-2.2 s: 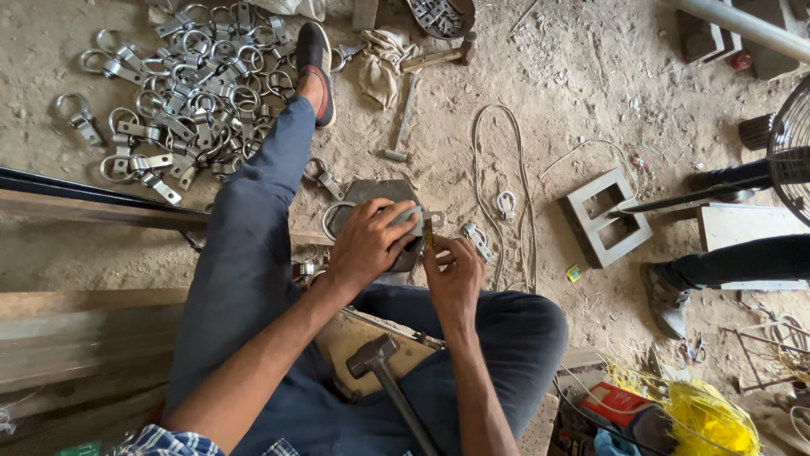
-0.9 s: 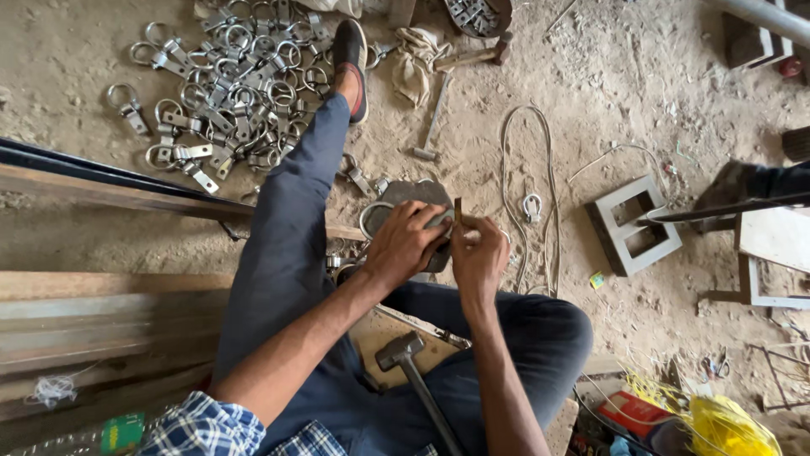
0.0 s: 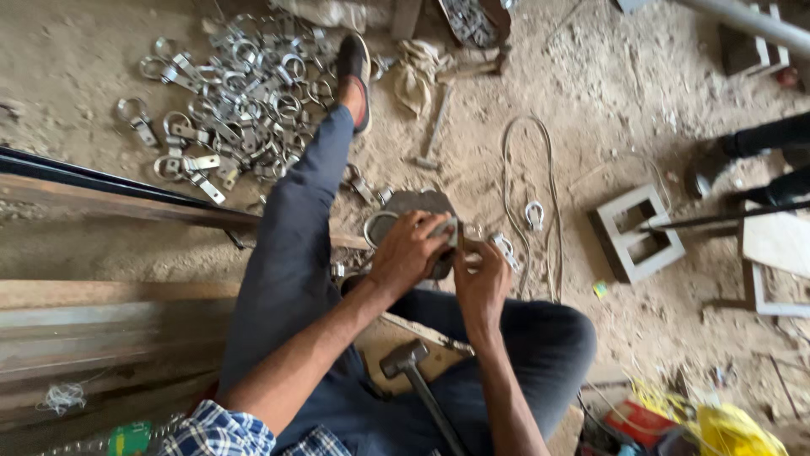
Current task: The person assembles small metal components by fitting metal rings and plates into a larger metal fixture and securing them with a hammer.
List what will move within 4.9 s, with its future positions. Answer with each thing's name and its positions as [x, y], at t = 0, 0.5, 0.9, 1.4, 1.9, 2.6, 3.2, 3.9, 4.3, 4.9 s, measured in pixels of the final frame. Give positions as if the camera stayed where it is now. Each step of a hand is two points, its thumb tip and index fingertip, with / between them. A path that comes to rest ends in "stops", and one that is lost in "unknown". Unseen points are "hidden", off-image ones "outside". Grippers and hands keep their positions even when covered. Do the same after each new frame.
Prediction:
short yellow saw blade: [461, 238] [468, 263] [532, 279] [502, 258] [466, 235] [461, 229] [459, 222] [478, 270] [507, 267] [505, 263]
right hand: [459, 241]/[464, 238] [469, 275]/[473, 267] [529, 279]/[522, 280] [497, 269]/[501, 262] [469, 248]/[473, 237] [460, 241]/[465, 234] [458, 235]/[462, 231] [479, 283]/[479, 280] [506, 275]/[501, 274] [501, 274]/[506, 262]

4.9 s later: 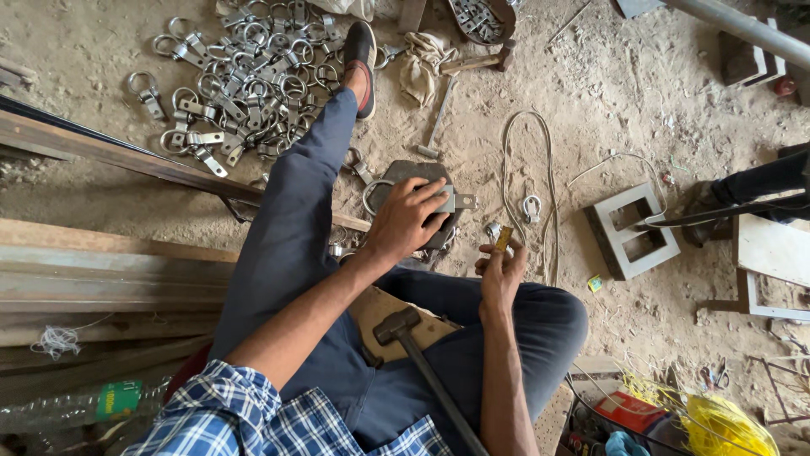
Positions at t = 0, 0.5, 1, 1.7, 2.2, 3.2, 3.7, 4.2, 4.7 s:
short yellow saw blade: [502, 239] [495, 247] [487, 247] stops

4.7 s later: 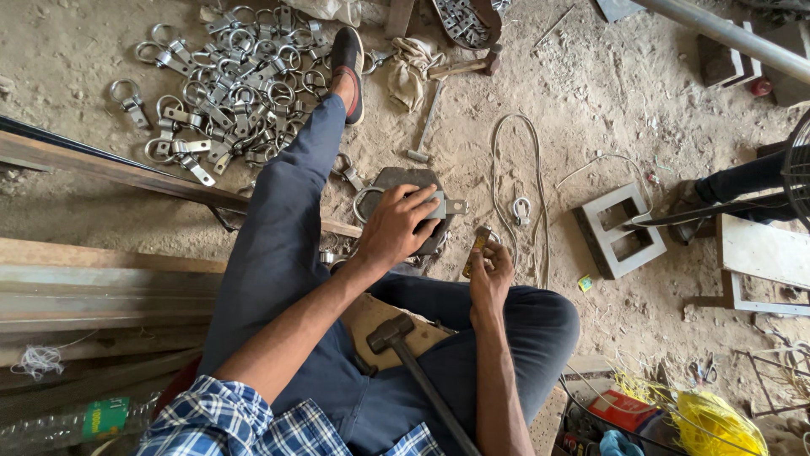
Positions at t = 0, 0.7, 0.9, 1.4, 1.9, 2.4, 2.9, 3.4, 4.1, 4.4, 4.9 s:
short yellow saw blade: [477, 248] [477, 247] [476, 247] [478, 244] [463, 211] [449, 202] [447, 207] [447, 194] [441, 189] [443, 189] [440, 206]
left hand: [437, 223]/[434, 202] [437, 223]/[433, 202] [437, 222]/[434, 201] [436, 220]/[432, 201] [435, 217]/[435, 202] [432, 216]/[437, 203] [427, 215]/[437, 203] [427, 217]/[437, 201] [423, 215]/[429, 197] [423, 215]/[431, 198] [426, 209]/[432, 197]
right hand: [475, 249]/[480, 244] [475, 248]/[480, 244] [473, 247]/[479, 242] [476, 248]/[484, 239] [463, 223]/[467, 212] [451, 216]/[454, 206] [446, 217]/[451, 210] [446, 204]/[451, 199] [440, 198]/[445, 195] [442, 198]/[446, 195] [441, 214]/[447, 213]

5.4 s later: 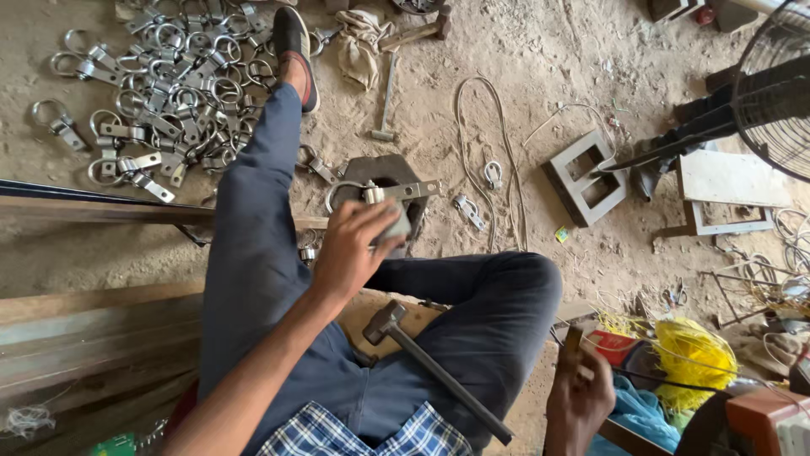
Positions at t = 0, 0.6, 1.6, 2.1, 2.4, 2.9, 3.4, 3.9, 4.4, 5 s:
dark-handled steel hammer: [423, 358] [423, 358] [429, 349] [501, 332] [498, 332] [494, 324] [492, 323] [505, 324] [489, 256] [484, 282]
small grey square plate: [395, 224] hidden [341, 315] stops
steel punch: hidden hidden hidden [384, 297] [396, 202] [387, 173] [401, 178] [408, 186] stops
left hand: [403, 240]/[396, 212] [354, 324]/[360, 305] [359, 337]/[357, 340] [386, 301]/[395, 294] [406, 224]/[406, 197] [408, 182]/[402, 172] [420, 185]/[416, 177] [422, 192]/[418, 182] stops
right hand: [571, 351]/[579, 351] [539, 374]/[551, 365] [391, 344]/[403, 330] [498, 308]/[479, 321] [491, 304]/[488, 320] [494, 294]/[484, 308] [487, 292]/[481, 309] [518, 307]/[498, 286] [487, 277]/[474, 275] [492, 284]/[472, 293]

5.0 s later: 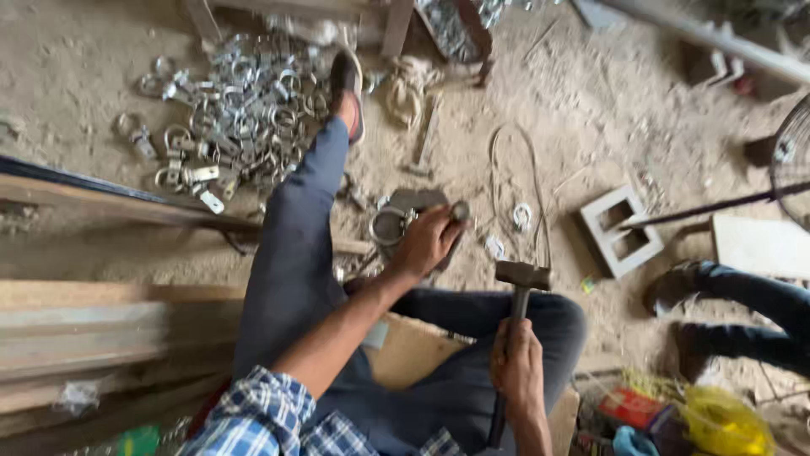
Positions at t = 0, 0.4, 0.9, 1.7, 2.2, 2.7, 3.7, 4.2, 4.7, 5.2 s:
dark-handled steel hammer: [516, 317] [515, 330] [509, 324] [483, 262] [467, 274] [457, 291] [467, 290] stops
steel punch: [456, 219] [451, 211] [355, 215] [359, 212] stops
left hand: [464, 226]/[461, 216] [463, 222]/[462, 216] [370, 227]/[373, 224] [365, 238]/[369, 227] [373, 229]/[377, 226] [380, 230]/[377, 225] [376, 230]/[376, 232] [375, 233]/[376, 232] [375, 237]/[373, 236] [372, 228]/[372, 232]
right hand: [528, 319]/[507, 325] [521, 319]/[505, 334] [508, 312]/[504, 324] [466, 269]/[475, 253] [457, 283]/[457, 263] [443, 283]/[443, 287] [462, 272]/[461, 274] stops

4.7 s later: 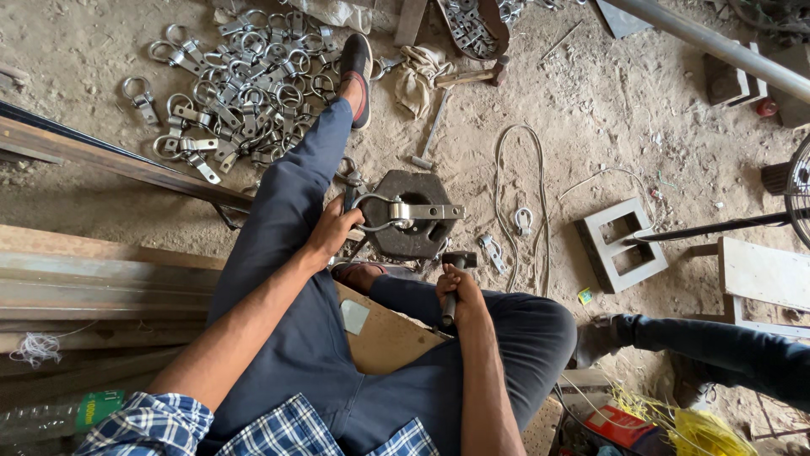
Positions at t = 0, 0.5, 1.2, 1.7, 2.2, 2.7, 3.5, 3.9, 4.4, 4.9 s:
steel punch: [348, 198] [348, 195] [347, 194] [346, 197] [346, 195] [345, 193] [339, 198] [343, 197] [331, 191] [334, 183]
left hand: [360, 215]/[358, 215] [358, 207]/[359, 211] [358, 202]/[362, 205] [360, 205]/[360, 210] [356, 202]/[357, 207] [354, 201]/[355, 209] [348, 202]/[337, 193] [350, 203]/[343, 189] [338, 195]/[333, 191] [332, 194]/[340, 197]

